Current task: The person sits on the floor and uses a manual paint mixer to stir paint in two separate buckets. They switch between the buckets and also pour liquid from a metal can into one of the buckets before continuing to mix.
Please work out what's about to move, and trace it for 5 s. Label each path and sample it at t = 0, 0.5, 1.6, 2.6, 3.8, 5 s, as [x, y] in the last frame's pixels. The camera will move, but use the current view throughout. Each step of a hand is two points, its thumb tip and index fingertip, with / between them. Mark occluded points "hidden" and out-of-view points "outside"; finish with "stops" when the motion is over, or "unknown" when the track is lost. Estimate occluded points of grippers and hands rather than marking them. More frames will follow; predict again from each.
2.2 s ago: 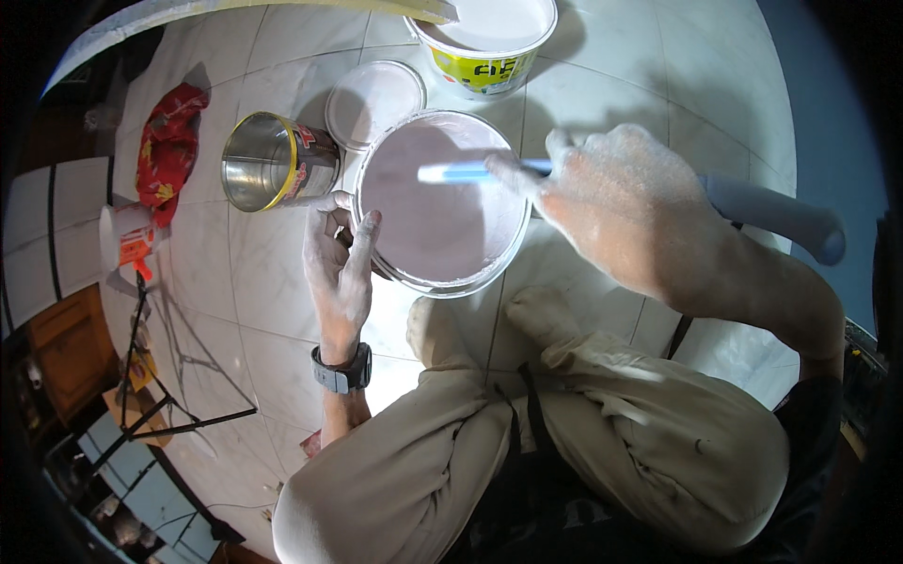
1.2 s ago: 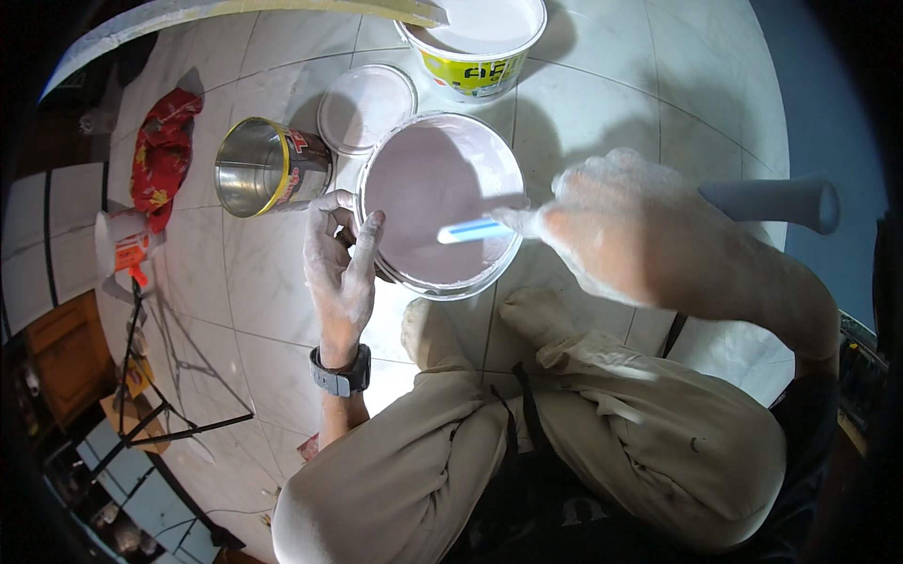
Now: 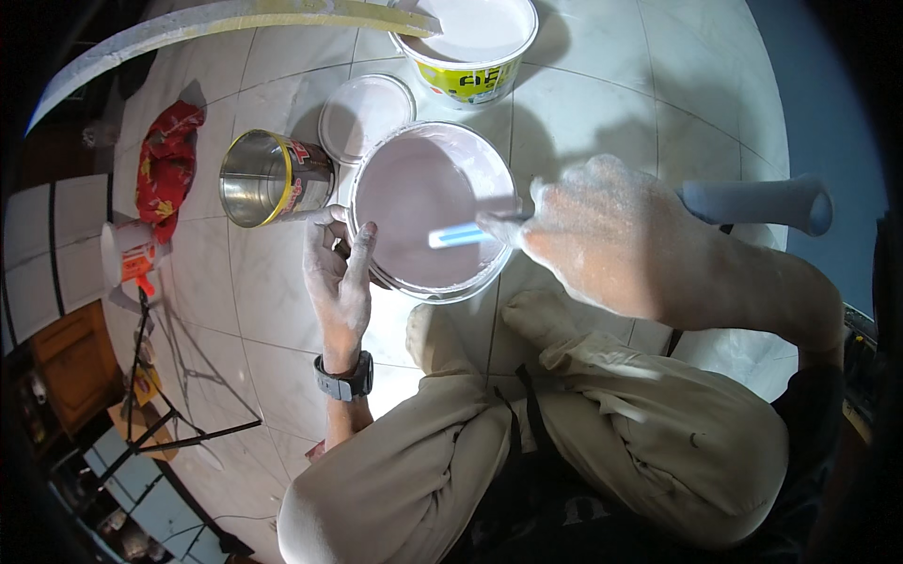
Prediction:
blue-handled paint mixer with grey grip: [522, 221] [531, 229] [555, 233] [555, 198] [552, 230] [556, 229]
right hand: [578, 246]/[530, 216] [568, 260]/[509, 235] [598, 275]/[557, 257] [590, 229]/[545, 195] [585, 247]/[578, 238] [588, 251]/[539, 230]

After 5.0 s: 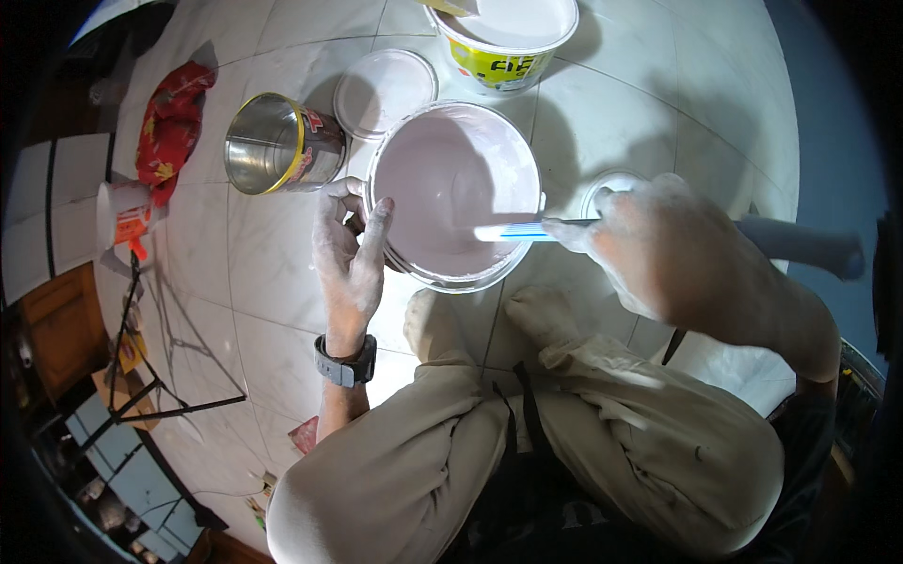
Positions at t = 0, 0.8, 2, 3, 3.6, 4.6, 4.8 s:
blue-handled paint mixer with grey grip: [581, 226] [563, 165] [572, 165] [577, 185] [576, 223] [557, 218] [578, 184]
right hand: [611, 252]/[563, 224] [603, 209]/[556, 172] [615, 212]/[567, 171] [604, 219]/[548, 189] [604, 239]/[546, 206] [606, 249]/[557, 210] [631, 236]/[587, 202]

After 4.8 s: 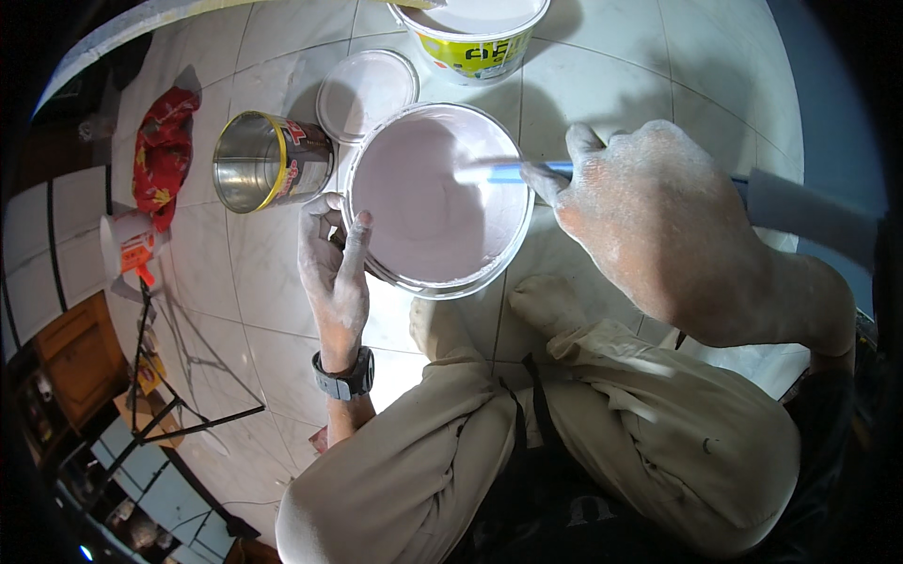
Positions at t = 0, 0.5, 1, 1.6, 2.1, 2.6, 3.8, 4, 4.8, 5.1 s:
blue-handled paint mixer with grey grip: [562, 171] [563, 215] [580, 210] [577, 216] [570, 224] [584, 206] [612, 161] [626, 166] [598, 127] [583, 203]
right hand: [623, 221]/[574, 188] [608, 249]/[552, 222] [606, 234]/[537, 207] [604, 243]/[557, 216] [590, 228]/[541, 205] [608, 233]/[585, 212] [717, 181]/[690, 136] [728, 185]/[702, 142] [621, 152]/[579, 116] [611, 218]/[572, 193]

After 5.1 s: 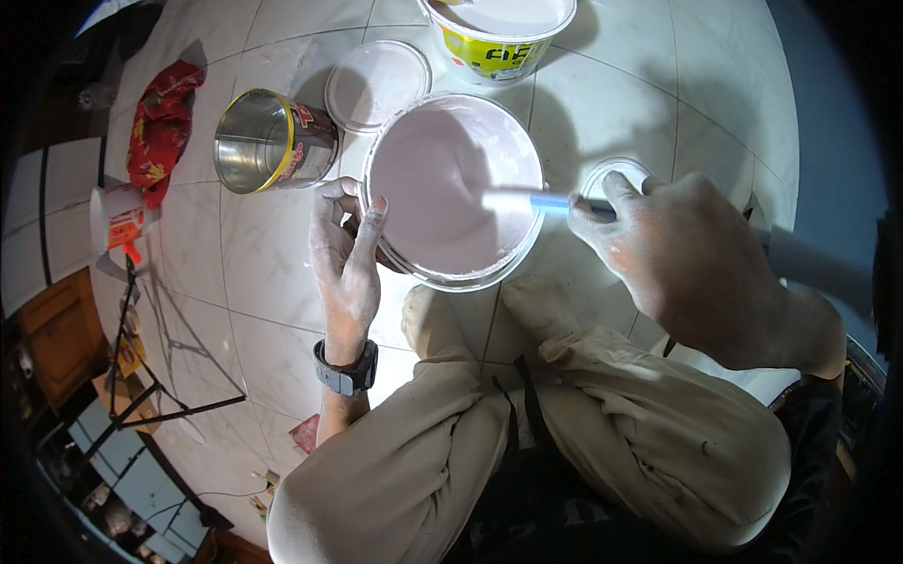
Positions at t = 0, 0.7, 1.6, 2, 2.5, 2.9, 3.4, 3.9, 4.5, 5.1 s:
blue-handled paint mixer with grey grip: [598, 209] [568, 184] [585, 215] [581, 166] [585, 144] [554, 158] [568, 199] [582, 213] [555, 194] [579, 153]
right hand: [624, 226]/[587, 199] [608, 207]/[560, 176] [629, 238]/[581, 205] [615, 208]/[573, 173] [617, 199]/[576, 163] [593, 204]/[575, 177] [619, 222]/[604, 200] [617, 235]/[566, 203] [615, 208]/[585, 188] [611, 184]/[581, 164]

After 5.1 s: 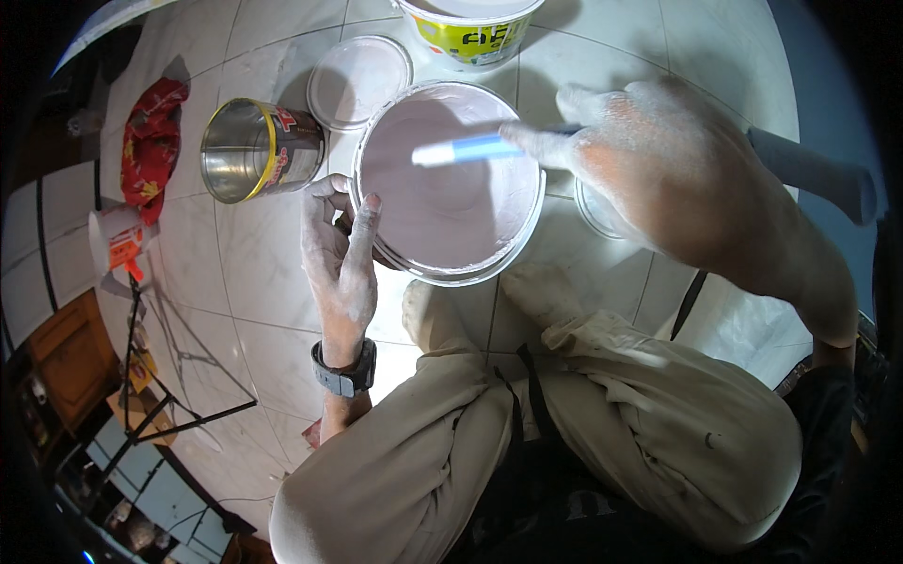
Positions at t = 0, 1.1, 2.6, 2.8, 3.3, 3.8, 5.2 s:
blue-handled paint mixer with grey grip: [562, 133] [576, 126] [585, 128] [592, 206] [588, 209] [589, 212] [600, 191]
left hand: [370, 200]/[355, 183] [375, 198]/[360, 185] [377, 197]/[362, 184] [375, 198]/[361, 184] [376, 198]/[363, 183] [379, 199]/[363, 184] [390, 203]/[374, 189]
right hand: [598, 163]/[564, 145] [606, 179]/[564, 149] [620, 185]/[572, 152] [624, 235]/[580, 213] [613, 221]/[573, 198] [621, 228]/[586, 201] [621, 240]/[584, 203]

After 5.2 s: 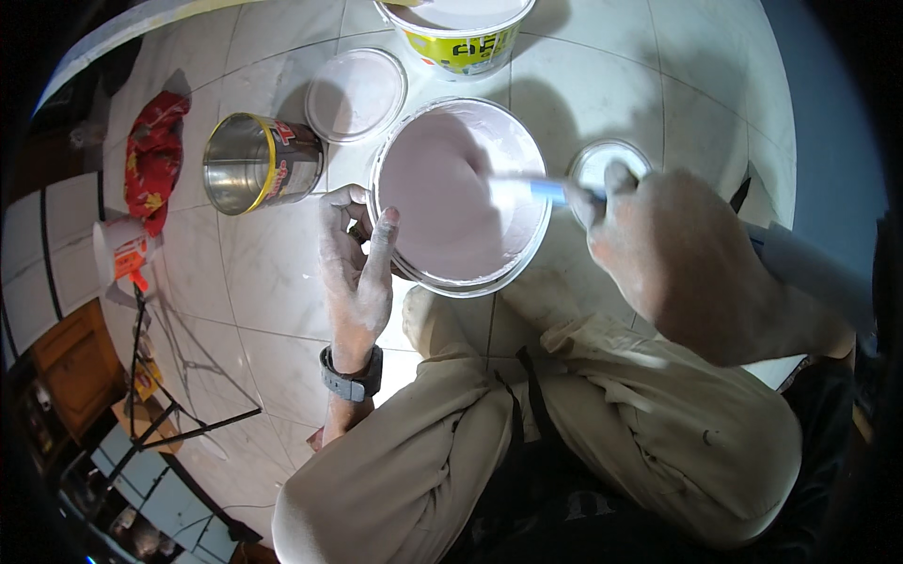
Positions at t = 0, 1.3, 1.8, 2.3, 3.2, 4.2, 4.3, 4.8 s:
blue-handled paint mixer with grey grip: [593, 196] [599, 148] [605, 182] [601, 201] [576, 216] [585, 150] [595, 143] [603, 159]
right hand: [614, 244]/[577, 209] [619, 197]/[580, 159] [622, 211]/[585, 178] [626, 212]/[599, 191] [611, 244]/[575, 222] [612, 192]/[601, 179] [614, 186]/[602, 169] [619, 204]/[586, 170]

